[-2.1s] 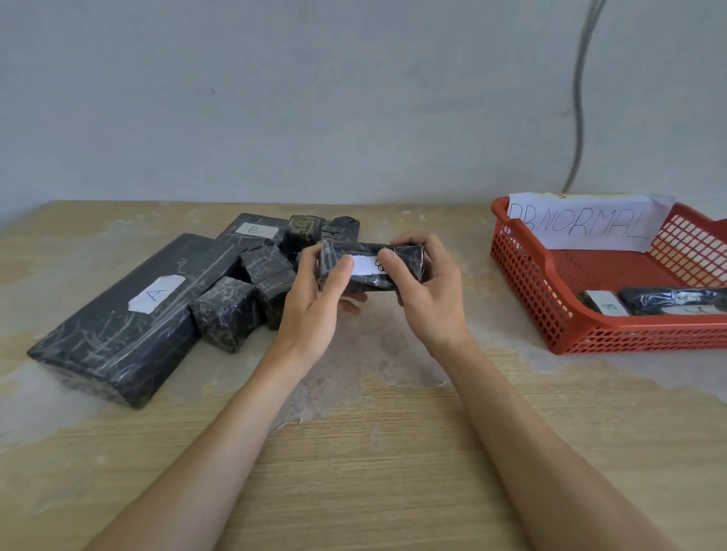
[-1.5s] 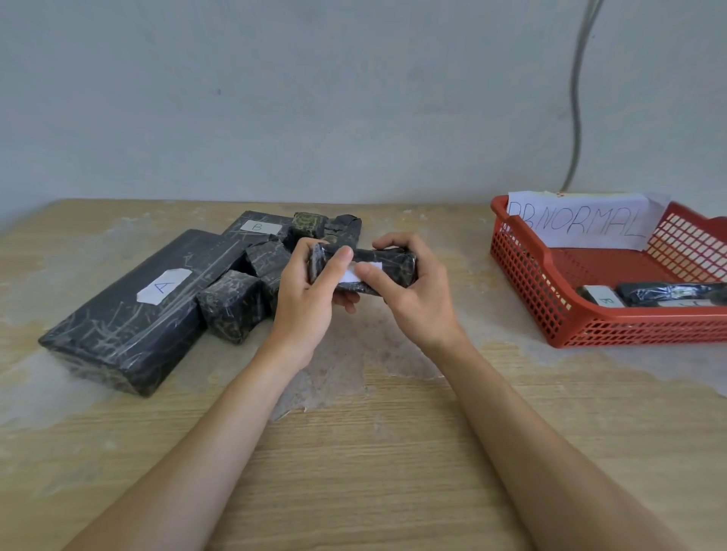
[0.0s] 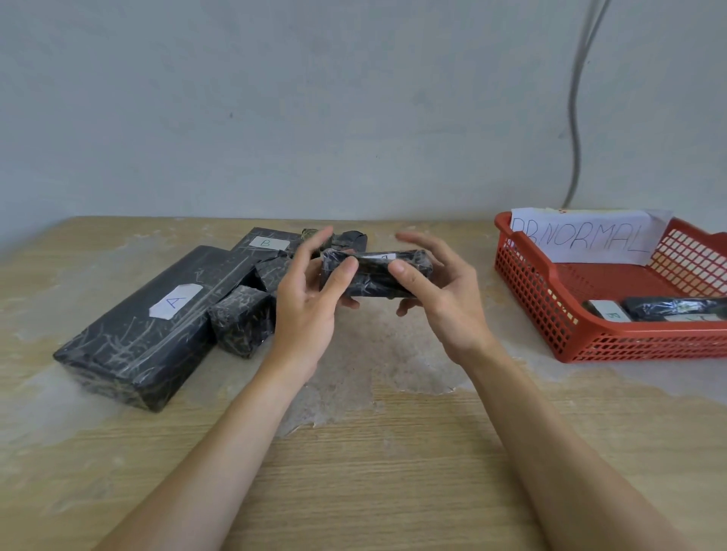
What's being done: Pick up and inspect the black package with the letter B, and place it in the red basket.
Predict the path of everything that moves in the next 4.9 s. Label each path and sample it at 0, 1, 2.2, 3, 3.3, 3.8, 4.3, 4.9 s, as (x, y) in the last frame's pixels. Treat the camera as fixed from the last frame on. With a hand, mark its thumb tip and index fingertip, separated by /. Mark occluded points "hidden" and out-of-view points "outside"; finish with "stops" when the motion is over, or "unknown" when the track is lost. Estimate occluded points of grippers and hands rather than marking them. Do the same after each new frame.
small black box-shaped package labeled B: (375, 274) (373, 281) (370, 278) (369, 269) (371, 276) (374, 278) (374, 279) (388, 261)
left hand: (351, 259)/(340, 233) (346, 266)/(348, 263) (360, 272)/(349, 261) (355, 261)/(345, 246) (343, 258)/(344, 261) (357, 269)/(343, 260) (367, 278)/(346, 261) (362, 263)/(371, 261)
right hand: (392, 265)/(397, 242) (397, 261)/(389, 259) (399, 263)/(398, 252) (408, 255)/(410, 230) (396, 260)/(403, 243) (391, 266)/(400, 245) (378, 284)/(396, 246) (413, 249)/(412, 238)

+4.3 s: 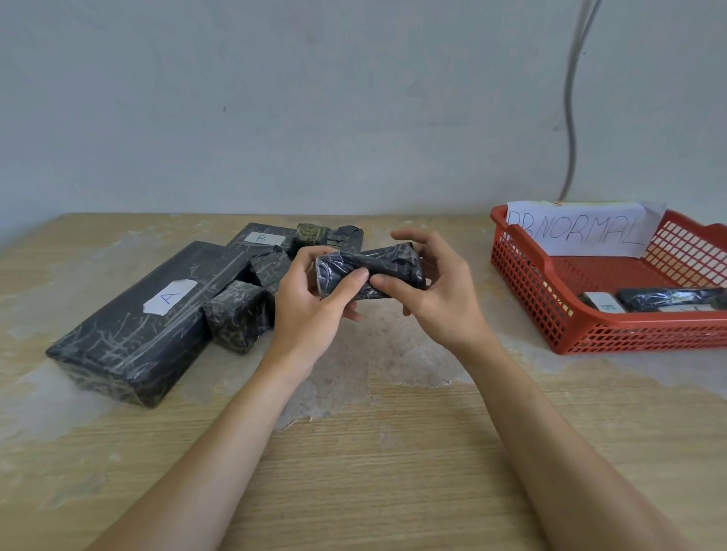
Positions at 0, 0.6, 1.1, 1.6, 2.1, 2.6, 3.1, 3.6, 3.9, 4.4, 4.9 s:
small black box-shaped package labeled B: (369, 273) (383, 254) (383, 277) (391, 279) (386, 276) (391, 261) (373, 281) (373, 286) (374, 287) (370, 259) (457, 261)
left hand: (363, 272)/(342, 254) (357, 256)/(367, 254) (360, 268)/(368, 260) (379, 290)/(379, 258) (364, 270)/(371, 259) (379, 293)/(368, 266) (362, 268)/(369, 246) (368, 270)/(366, 263) (371, 272)/(368, 265) (343, 256)/(359, 255) (446, 223)/(460, 217)
right hand: (373, 277)/(391, 240) (408, 243)/(407, 231) (385, 263)/(375, 251) (391, 262)/(387, 251) (380, 273)/(379, 251) (407, 241)/(419, 221) (387, 268)/(381, 255) (378, 276)/(376, 268) (388, 266)/(381, 270) (362, 302)/(370, 270) (487, 269)/(481, 233)

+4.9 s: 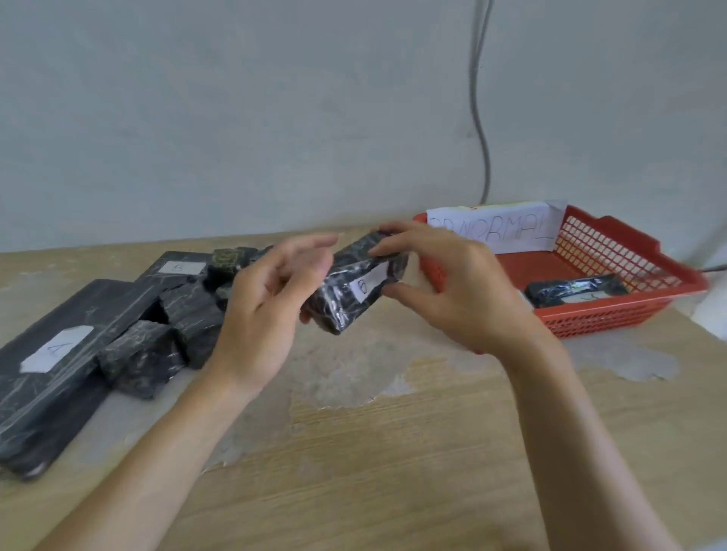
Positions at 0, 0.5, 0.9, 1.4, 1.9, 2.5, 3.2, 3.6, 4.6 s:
small black box-shaped package labeled B: (356, 282) (654, 197) (605, 221) (602, 264) (607, 279) (591, 271) stops
flat black pouch package labeled B: (260, 257) (260, 257) (260, 257) (260, 257) (260, 257) (260, 257) (260, 257) (275, 248) (302, 291)
left hand: (329, 249)/(347, 241) (624, 283)/(597, 274) (631, 323)/(582, 285) (632, 322)/(574, 302) (632, 319)/(574, 305) (608, 286)/(585, 258) (293, 285)/(263, 265) (275, 276)/(267, 262) (271, 287)/(279, 264)
right hand: (388, 286)/(378, 251) (673, 207)/(690, 201) (616, 227)/(634, 232) (623, 269)/(651, 261) (620, 272)/(620, 255) (629, 238)/(607, 237) (324, 313)/(333, 291) (324, 307)/(332, 291) (313, 263)/(313, 251)

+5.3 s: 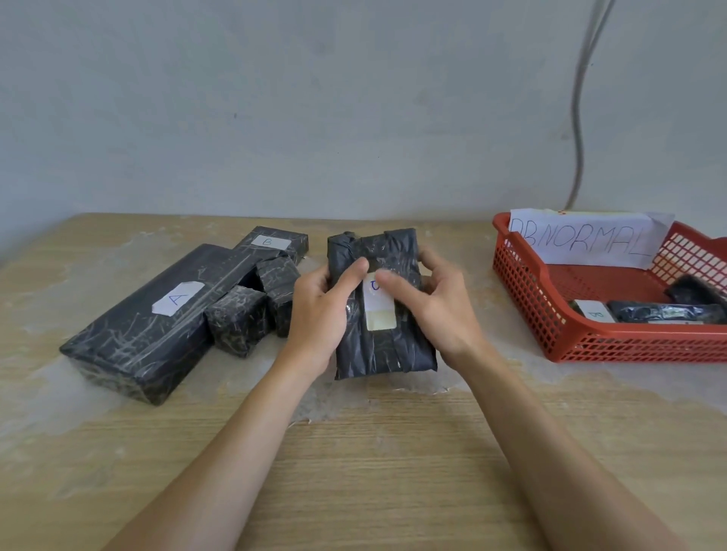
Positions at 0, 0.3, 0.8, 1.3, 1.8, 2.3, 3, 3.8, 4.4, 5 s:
flat black pouch package labeled B: (381, 303) (392, 287) (380, 256) (370, 249) (385, 209) (382, 160) (388, 171) (389, 184) (388, 189) (384, 189)
left hand: (363, 261)/(373, 269) (379, 274)/(380, 260) (375, 274)/(362, 251) (355, 260)/(350, 241) (359, 209)/(374, 192) (354, 142)/(343, 153) (357, 146)/(351, 157) (366, 134)/(370, 128) (361, 118)/(368, 135) (364, 122)/(369, 135)
right hand: (382, 272)/(387, 260) (398, 262)/(406, 242) (389, 285)/(411, 226) (402, 271)/(415, 219) (428, 186)/(405, 191) (414, 116)/(394, 151) (421, 134)/(411, 155) (443, 105)/(425, 155) (417, 111)/(407, 121) (388, 130)/(394, 135)

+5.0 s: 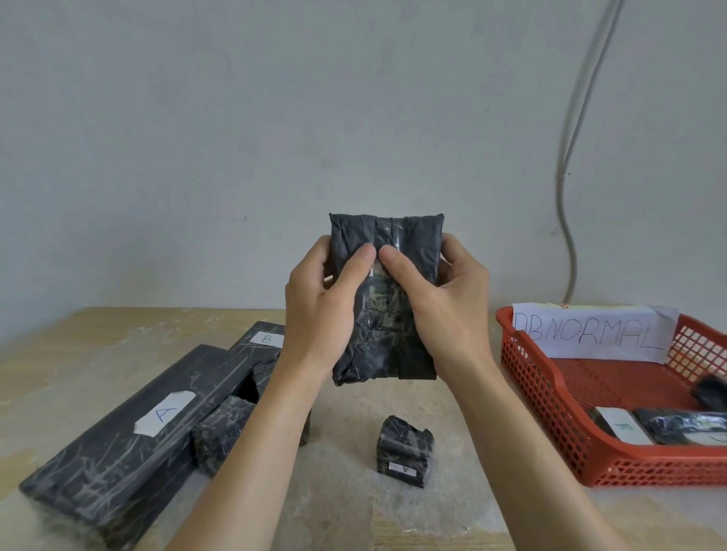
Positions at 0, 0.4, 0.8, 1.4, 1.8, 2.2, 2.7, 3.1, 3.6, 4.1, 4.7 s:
flat black pouch package labeled B: (386, 298) (393, 285) (374, 248) (376, 240) (382, 242) (386, 266) (379, 267) (391, 262) (417, 275) (414, 258) (395, 269)
left hand: (366, 243)/(371, 252) (377, 249)/(382, 249) (370, 251)/(364, 242) (388, 289)/(330, 192) (384, 252)/(342, 189) (355, 231)/(386, 253) (360, 245)/(362, 268) (363, 237)/(382, 259) (412, 297)/(398, 253) (369, 240)/(371, 240) (372, 253)/(350, 257)
right hand: (389, 249)/(395, 252) (403, 244)/(404, 240) (396, 260)/(405, 232) (405, 263)/(415, 213) (400, 271)/(414, 215) (428, 222)/(404, 263) (422, 228)/(390, 265) (410, 239)/(406, 254) (486, 209)/(447, 199) (451, 229)/(441, 237) (403, 246)/(428, 249)

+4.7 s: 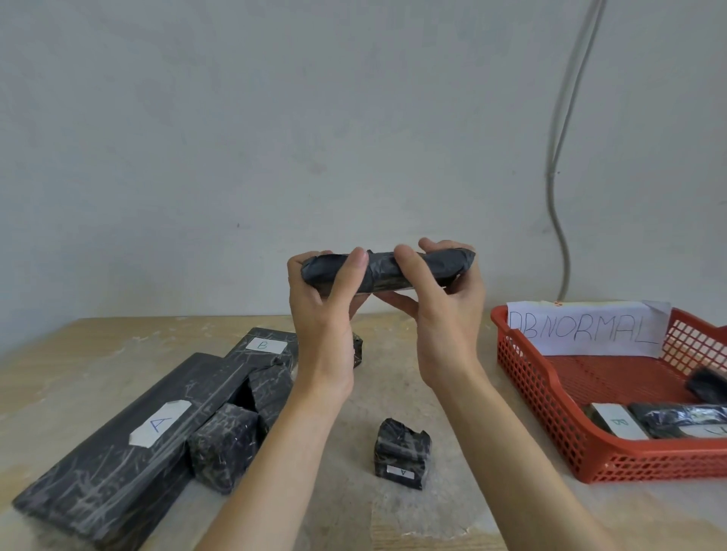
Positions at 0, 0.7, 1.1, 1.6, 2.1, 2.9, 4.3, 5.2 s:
flat black pouch package labeled B: (386, 272) (385, 270) (385, 270) (370, 241) (386, 266) (383, 264) (408, 257) (618, 360)
left hand: (363, 257)/(342, 261) (360, 260)/(347, 256) (325, 257)/(340, 258) (342, 252)/(339, 254) (364, 249)/(335, 235) (355, 245)/(344, 251) (386, 275)/(372, 256) (545, 362)/(509, 321)
right hand: (393, 249)/(419, 251) (386, 256)/(441, 235) (429, 244)/(438, 243) (418, 238)/(427, 229) (435, 224)/(407, 242) (382, 250)/(415, 245) (462, 238)/(459, 230) (667, 369)/(640, 352)

